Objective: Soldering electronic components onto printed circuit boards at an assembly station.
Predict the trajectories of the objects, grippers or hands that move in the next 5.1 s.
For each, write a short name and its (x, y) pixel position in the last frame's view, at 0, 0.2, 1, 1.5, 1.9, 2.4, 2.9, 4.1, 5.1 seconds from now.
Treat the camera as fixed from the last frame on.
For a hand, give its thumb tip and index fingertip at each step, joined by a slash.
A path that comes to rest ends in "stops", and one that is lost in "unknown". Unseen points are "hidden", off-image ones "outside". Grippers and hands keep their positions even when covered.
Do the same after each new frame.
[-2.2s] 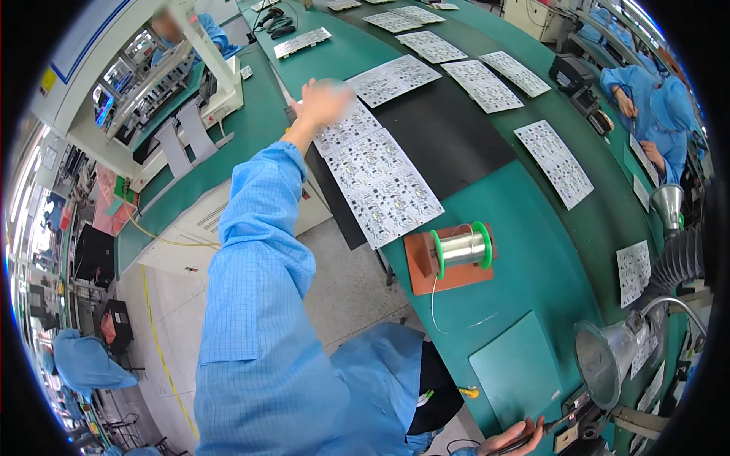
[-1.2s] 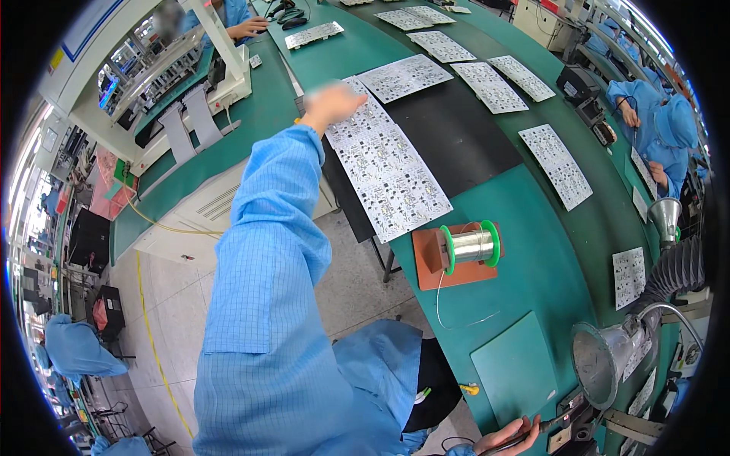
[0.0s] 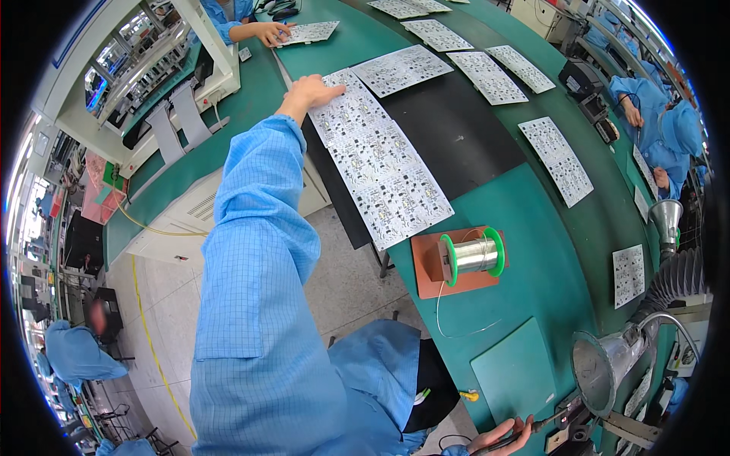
soldering iron: (532, 427) (532, 428) (518, 430) (517, 428) (515, 429) (519, 427) (523, 426) (540, 425) (538, 428)
solder wire: (439, 324) (439, 324) (439, 324) (439, 324) (439, 324) (439, 324) (439, 324) (439, 324) (458, 323)
white circuit board panel: (348, 107) (348, 108) (336, 98) stops
white circuit board panel: (628, 275) (628, 275) (628, 275) (628, 275) (620, 251) (628, 241) (553, 306) (512, 372) (522, 378)
left hand: (340, 90)/(318, 81) (340, 90)/(317, 81) outside (597, 200)/(598, 183) (603, 239)/(595, 234) (630, 177)/(625, 181) (461, 141)/(485, 170) (481, 331)/(497, 315) (476, 373)/(484, 374)
right hand: (513, 421)/(531, 421) (513, 421)/(530, 422) (494, 422)/(513, 425) (492, 419)/(513, 428) (488, 421)/(512, 430) (493, 419)/(513, 428) (487, 426)/(515, 430) (515, 420)/(536, 421) (515, 446)/(538, 431)

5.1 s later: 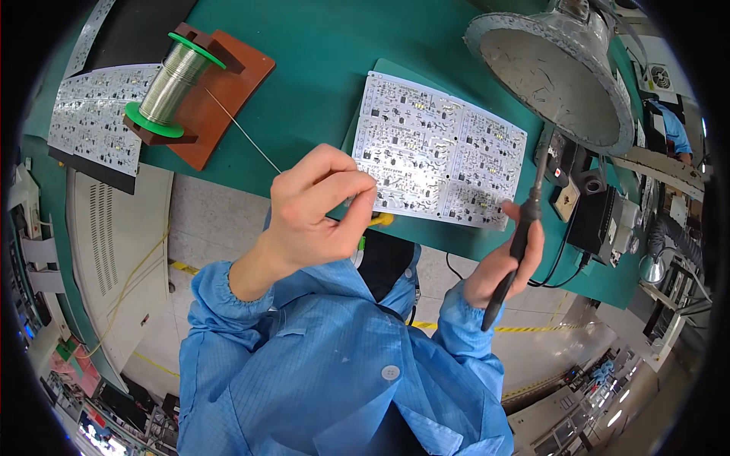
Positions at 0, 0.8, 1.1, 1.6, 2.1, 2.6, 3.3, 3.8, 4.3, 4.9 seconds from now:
soldering iron: (528, 213) (447, 242) (449, 241) (420, 233) (447, 221) (435, 189) (451, 181) (450, 173) (452, 170) (460, 150)
solder wire: (265, 156) (270, 162) (247, 169) (250, 165) (243, 154) (251, 127) (252, 121) (258, 117) (258, 115) (256, 109)
left hand: (363, 190)/(369, 185) (376, 188)/(379, 185) (345, 190)/(345, 186) (345, 184)/(345, 177) (335, 173)/(334, 167) (358, 140)/(360, 137) (357, 134)/(359, 131) (361, 133)/(367, 124) (363, 128)/(373, 121) (357, 108)/(357, 105)
right hand: (510, 257)/(532, 216) (440, 257)/(442, 252) (439, 258)/(442, 252) (416, 253)/(414, 245) (443, 250)/(449, 233) (430, 217)/(436, 199) (450, 208)/(454, 192) (454, 197)/(456, 179) (454, 194)/(457, 178) (462, 179)/(468, 160)

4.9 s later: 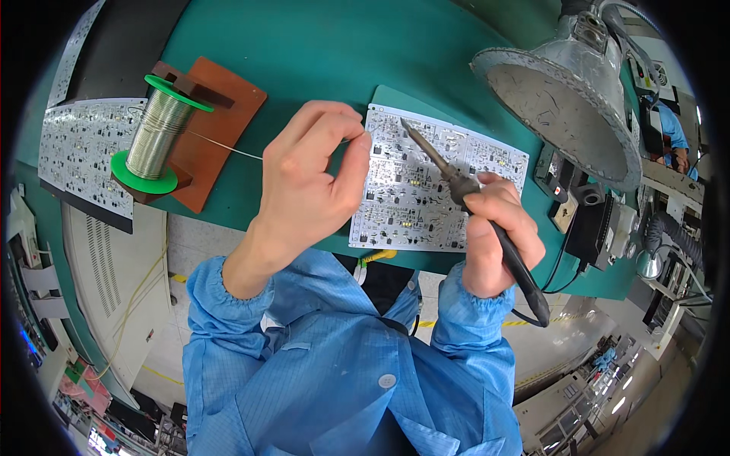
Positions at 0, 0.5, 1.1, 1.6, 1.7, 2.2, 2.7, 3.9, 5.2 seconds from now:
soldering iron: (464, 189) (447, 174) (540, 231) (540, 215) (530, 217) (524, 226) (502, 280) (511, 260) (525, 222)
solder wire: (251, 155) (254, 150) (231, 177) (240, 200) (245, 204) (248, 211) (320, 208) (318, 174) (326, 129)
white circuit board panel: (438, 180) (438, 180) (438, 180) (431, 176) (432, 174) (421, 176) (438, 189) stops
left hand: (356, 141)/(357, 138) (362, 127)/(365, 124) (328, 165)/(324, 168) (330, 193)/(327, 190) (337, 196)/(334, 196) (334, 208)/(333, 212) (423, 234)/(432, 233) (421, 205)/(435, 202) (439, 159)/(449, 157)
right hand: (466, 221)/(472, 199) (445, 200)/(451, 181) (534, 257)/(540, 235) (514, 234)/(540, 218) (501, 237)/(530, 219) (491, 246)/(523, 229) (494, 300)/(498, 287) (508, 279)/(510, 267) (521, 242)/(526, 229)

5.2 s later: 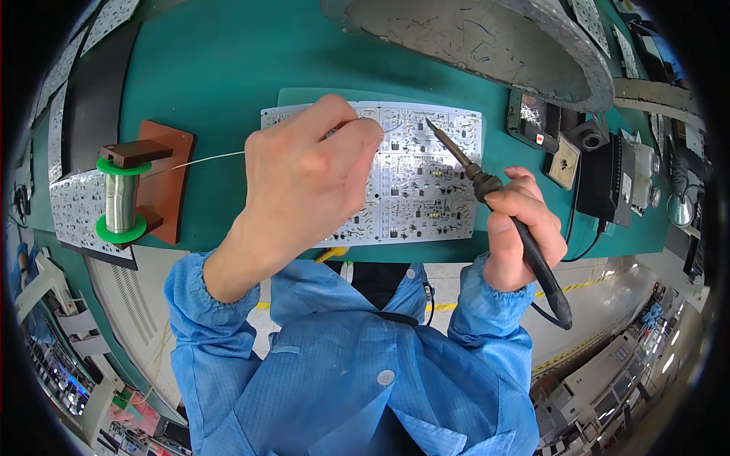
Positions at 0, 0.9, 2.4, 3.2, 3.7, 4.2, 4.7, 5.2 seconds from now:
soldering iron: (488, 188) (538, 162) (551, 164) (551, 206) (562, 248) (545, 243) (548, 234) (546, 231)
solder wire: (226, 155) (252, 138) (179, 224) (225, 210) stops
white circuit board panel: (376, 173) (376, 173) (376, 173) (373, 261) (391, 285) (397, 297) (419, 300) (435, 300)
left hand: (363, 142)/(371, 136) (240, 157)/(243, 152) (240, 168)/(248, 158) (273, 225)/(212, 229) (275, 272)/(230, 257) (329, 258)/(259, 221) (356, 266)/(328, 261) (364, 266)/(361, 269)
right hand: (487, 214)/(491, 196) (514, 185)/(532, 162) (536, 180)/(549, 159) (489, 232)/(546, 219) (481, 278)/(555, 256) (488, 273)/(525, 254) (510, 258)/(530, 243) (512, 256)/(530, 239)

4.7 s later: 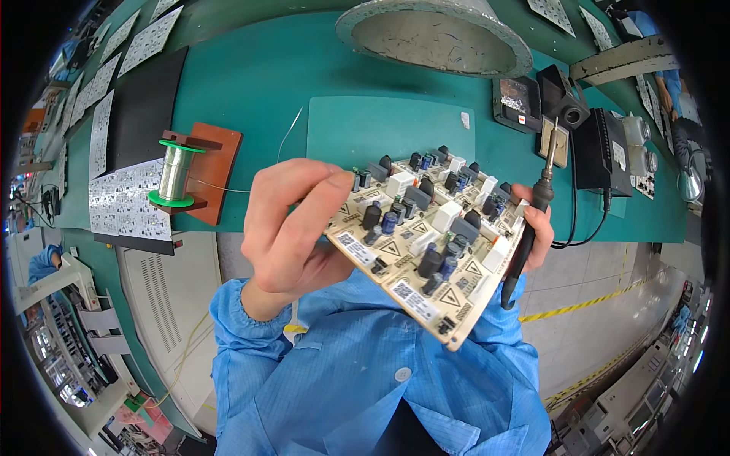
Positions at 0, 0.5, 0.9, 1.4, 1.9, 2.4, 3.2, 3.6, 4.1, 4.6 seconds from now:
soldering iron: (542, 194) (541, 194) (535, 193) (532, 201) (515, 179) (515, 180) (502, 177) (502, 168) (493, 160) (489, 162)
white circuit board panel: (424, 234) (437, 232) (411, 222) (383, 209) (371, 216) (197, 132) outside outside stops
left hand: (371, 210)/(347, 173) (378, 209)/(369, 175) (354, 196)/(317, 153) (341, 211)/(277, 190) (346, 211)/(274, 174) (119, 167)/(98, 160) outside (317, 35)/(306, 9) (390, 262)/(384, 239) (378, 222)/(374, 206)
right hand: (512, 221)/(528, 205) (514, 222)/(528, 204) (491, 223)/(522, 202) (451, 230)/(516, 216) (475, 218)/(499, 193) (470, 220)/(507, 194) (480, 212)/(497, 185) (481, 192)/(495, 170) (472, 179)/(481, 163) (465, 179)/(478, 164)

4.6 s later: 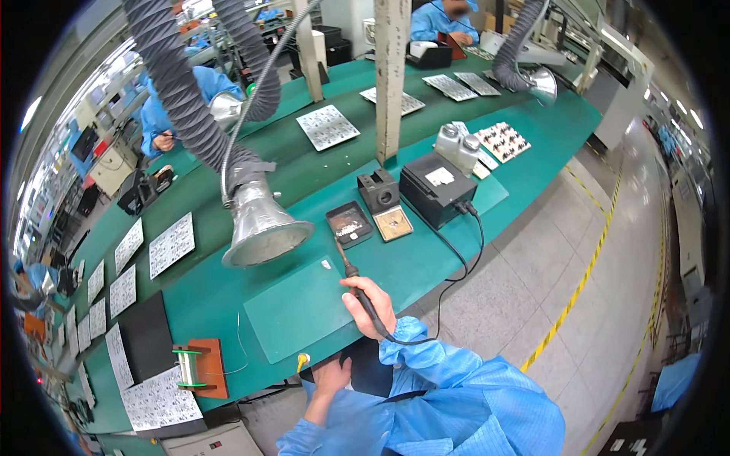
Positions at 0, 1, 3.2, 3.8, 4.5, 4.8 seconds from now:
soldering iron: (352, 277) (388, 242) hidden hidden (352, 262) (327, 315)
solder wire: (243, 366) (243, 366) (243, 366) (243, 366) (223, 374) (222, 376)
white circuit board panel: (327, 127) (327, 127) (378, 218) (310, 289) (300, 295) (302, 314)
left hand: (348, 360)/(340, 351) (355, 360)/(351, 355) (295, 365)/(244, 346) (286, 323)/(281, 325) (249, 333)/(242, 328) (252, 353)/(255, 345)
right hand: (346, 297)/(347, 283) (382, 256)/(382, 238) (469, 194)/(483, 156) (368, 274)/(374, 247) (361, 308)/(336, 293) (341, 329)/(319, 330)

